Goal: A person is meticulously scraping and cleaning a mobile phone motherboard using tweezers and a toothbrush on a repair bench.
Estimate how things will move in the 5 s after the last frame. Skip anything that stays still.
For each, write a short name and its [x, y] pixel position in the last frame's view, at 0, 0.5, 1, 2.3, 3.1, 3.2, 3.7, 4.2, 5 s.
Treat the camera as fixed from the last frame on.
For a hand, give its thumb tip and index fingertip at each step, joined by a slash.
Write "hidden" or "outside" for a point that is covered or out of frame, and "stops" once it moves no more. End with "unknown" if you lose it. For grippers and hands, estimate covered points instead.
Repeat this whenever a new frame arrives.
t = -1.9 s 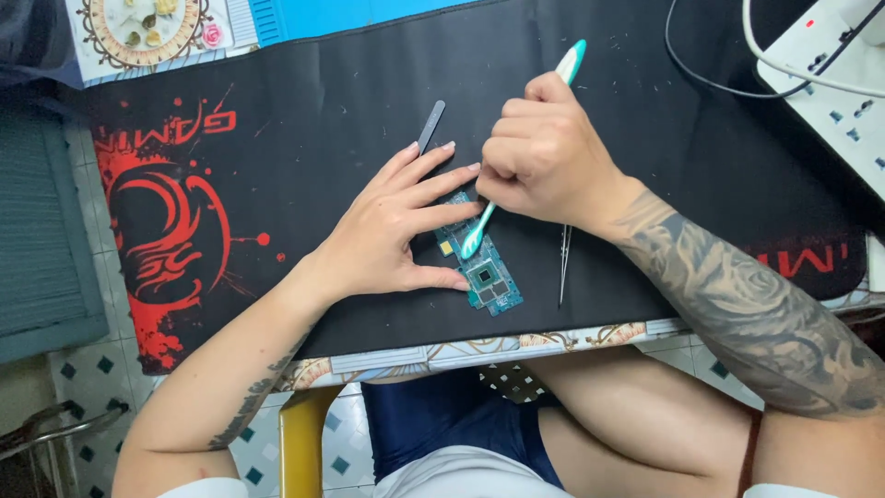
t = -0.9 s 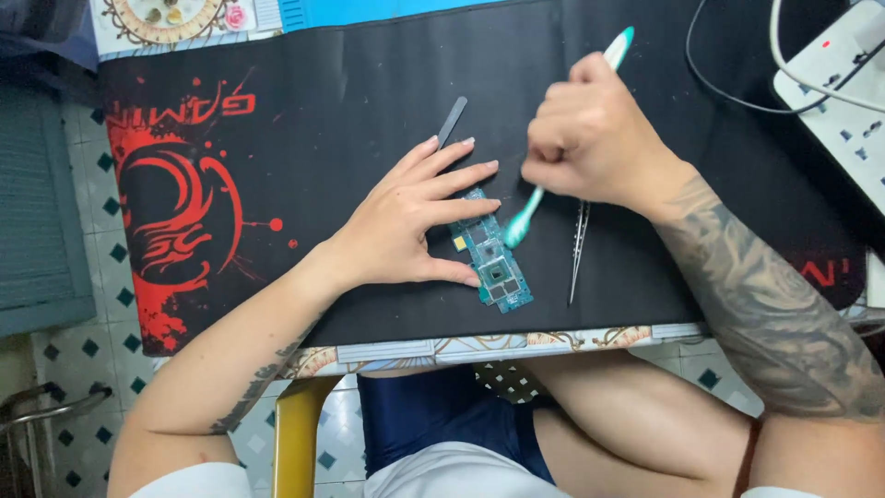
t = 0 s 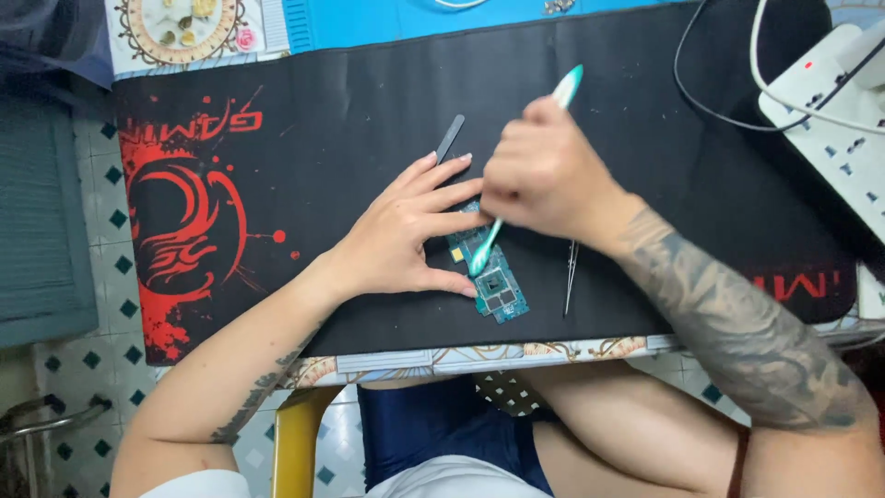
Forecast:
teal and white toothbrush: [526, 172] [550, 165] [525, 176] [590, 98] [607, 90] stops
blue-green phone motherboard: [487, 266] [486, 265] [487, 266] [489, 263] [467, 250] stops
silver perforated tweezers: [571, 260] [571, 260] [571, 260] [571, 260] [571, 260] [653, 289] [695, 325] [670, 273] [638, 205]
left hand: [476, 297]/[490, 220] [477, 297]/[494, 218] [476, 298]/[493, 221] [477, 299]/[492, 220] [561, 287]/[547, 279] [649, 374]/[643, 345] [832, 422]/[831, 402] [622, 273]/[622, 269] [463, 179]/[438, 150]
right hand: [494, 166]/[528, 190] [508, 170]/[534, 182] [488, 179]/[525, 196] [541, 103]/[569, 141] [370, 488]/[371, 483] outside/[384, 496] outside [519, 433]/[574, 418] [592, 182]/[555, 200]

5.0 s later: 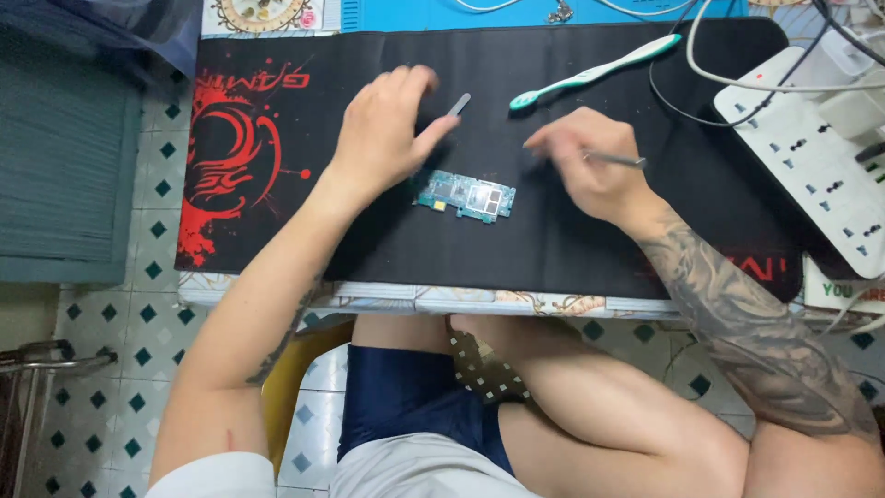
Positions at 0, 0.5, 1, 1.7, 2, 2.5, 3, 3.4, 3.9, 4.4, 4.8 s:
blue-green phone motherboard: [465, 195] [465, 195] [446, 194] [448, 192] [451, 200] stops
silver perforated tweezers: [597, 156] [562, 170] [528, 165] [532, 181] [532, 188] [531, 194] stops
black tweezers: [448, 118] [477, 101] [459, 162] [407, 218] [416, 231] stops
left hand: [461, 123]/[442, 93] [463, 95]/[456, 101] [440, 120]/[443, 116] [418, 141]/[417, 149] [419, 154]/[423, 158] [418, 151]/[422, 162] [426, 160]/[426, 166] [425, 166]/[423, 169] [425, 165]/[425, 169] [423, 161]/[427, 169] [421, 158]/[428, 166]
right hand: [557, 125]/[532, 147] [509, 148]/[514, 144] [469, 164]/[475, 140] [459, 143]/[485, 152] [454, 154]/[478, 160] [462, 152]/[482, 158] [459, 156]/[481, 161] [466, 154]/[485, 158] [459, 152]/[480, 160] stops

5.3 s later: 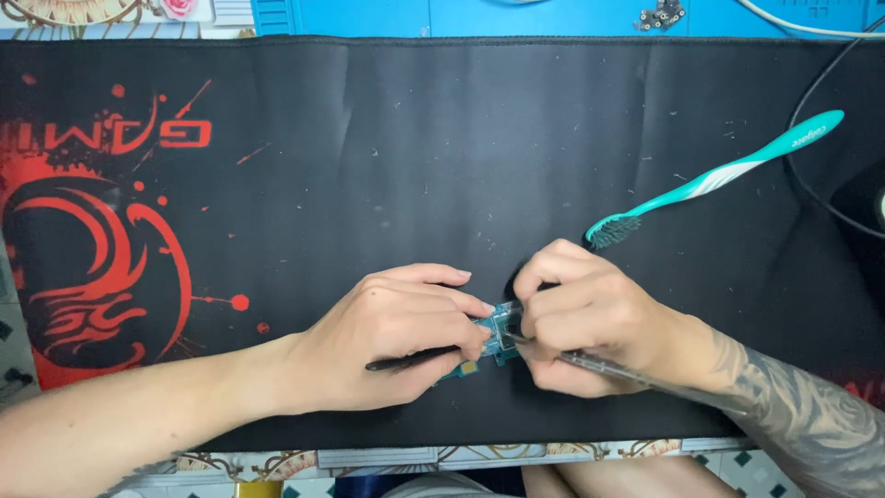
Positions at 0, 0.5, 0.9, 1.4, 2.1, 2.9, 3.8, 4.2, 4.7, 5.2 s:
silver perforated tweezers: [625, 373] [617, 378] [624, 388] [624, 396] [625, 396] [624, 402] [626, 400] stops
right hand: [514, 353]/[562, 361] [512, 349]/[565, 359] [516, 354]/[571, 367] [515, 354]/[571, 371] [512, 356]/[565, 379] [514, 354]/[565, 372] stops

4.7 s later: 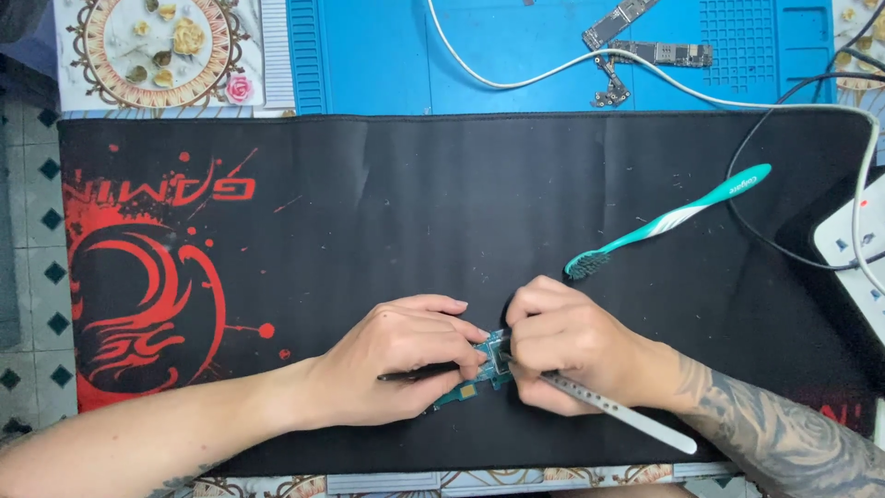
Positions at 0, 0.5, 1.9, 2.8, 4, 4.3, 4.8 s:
right hand: [508, 366]/[550, 382] [506, 368]/[547, 380] [507, 370]/[545, 387] [509, 372]/[551, 391] [518, 380]/[558, 390] stops

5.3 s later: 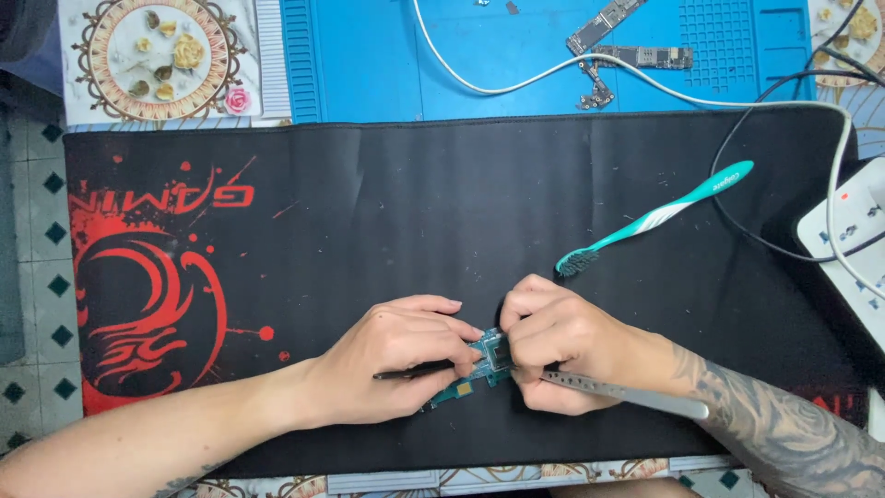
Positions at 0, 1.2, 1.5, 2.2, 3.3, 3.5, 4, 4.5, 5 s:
blue-green phone motherboard: [478, 367] [466, 414] [474, 420] [496, 353] [496, 359] stops
silver perforated tweezers: [607, 390] [613, 371] [610, 385] [578, 425] [568, 445] [569, 452] [576, 437] [576, 452] [568, 438]
black tweezers: [426, 368] [418, 370] [450, 387] [445, 380] [442, 388] stops
left hand: [461, 360]/[461, 376] [469, 403]/[471, 413] [498, 408]/[504, 414] [475, 370]/[484, 383] [480, 376]/[487, 386] unknown
right hand: [508, 369]/[551, 381] [524, 376]/[534, 371] [529, 365]/[538, 360] [499, 368]/[530, 386] [503, 369]/[540, 397] [503, 368]/[530, 395] [502, 365]/[533, 397] [498, 372]/[532, 399] [503, 359]/[529, 392]

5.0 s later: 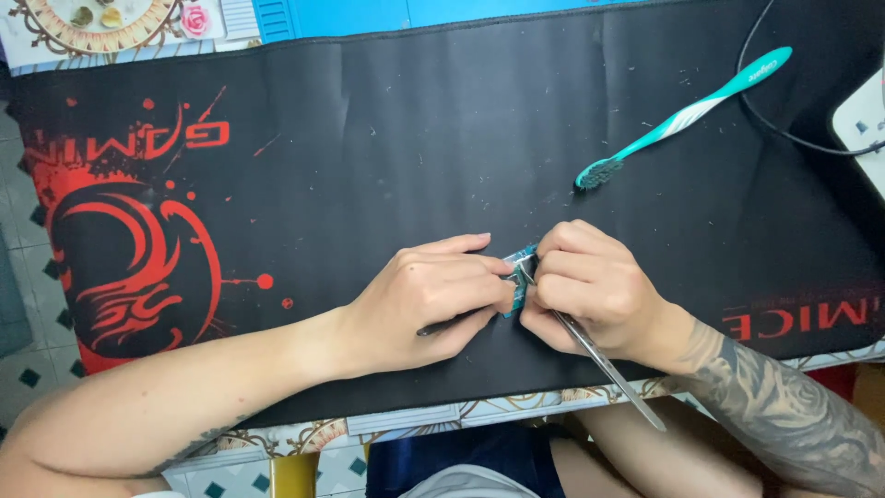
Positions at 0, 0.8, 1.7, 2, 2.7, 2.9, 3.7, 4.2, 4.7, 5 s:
silver perforated tweezers: [595, 351] [593, 359] [631, 340] [626, 343] [618, 354] [617, 352] [619, 355] [616, 352] [615, 354] [630, 359]
right hand: [520, 281]/[551, 311] [519, 285]/[551, 312] [534, 286]/[567, 320] [531, 293]/[555, 318] [521, 303]/[549, 326] stops

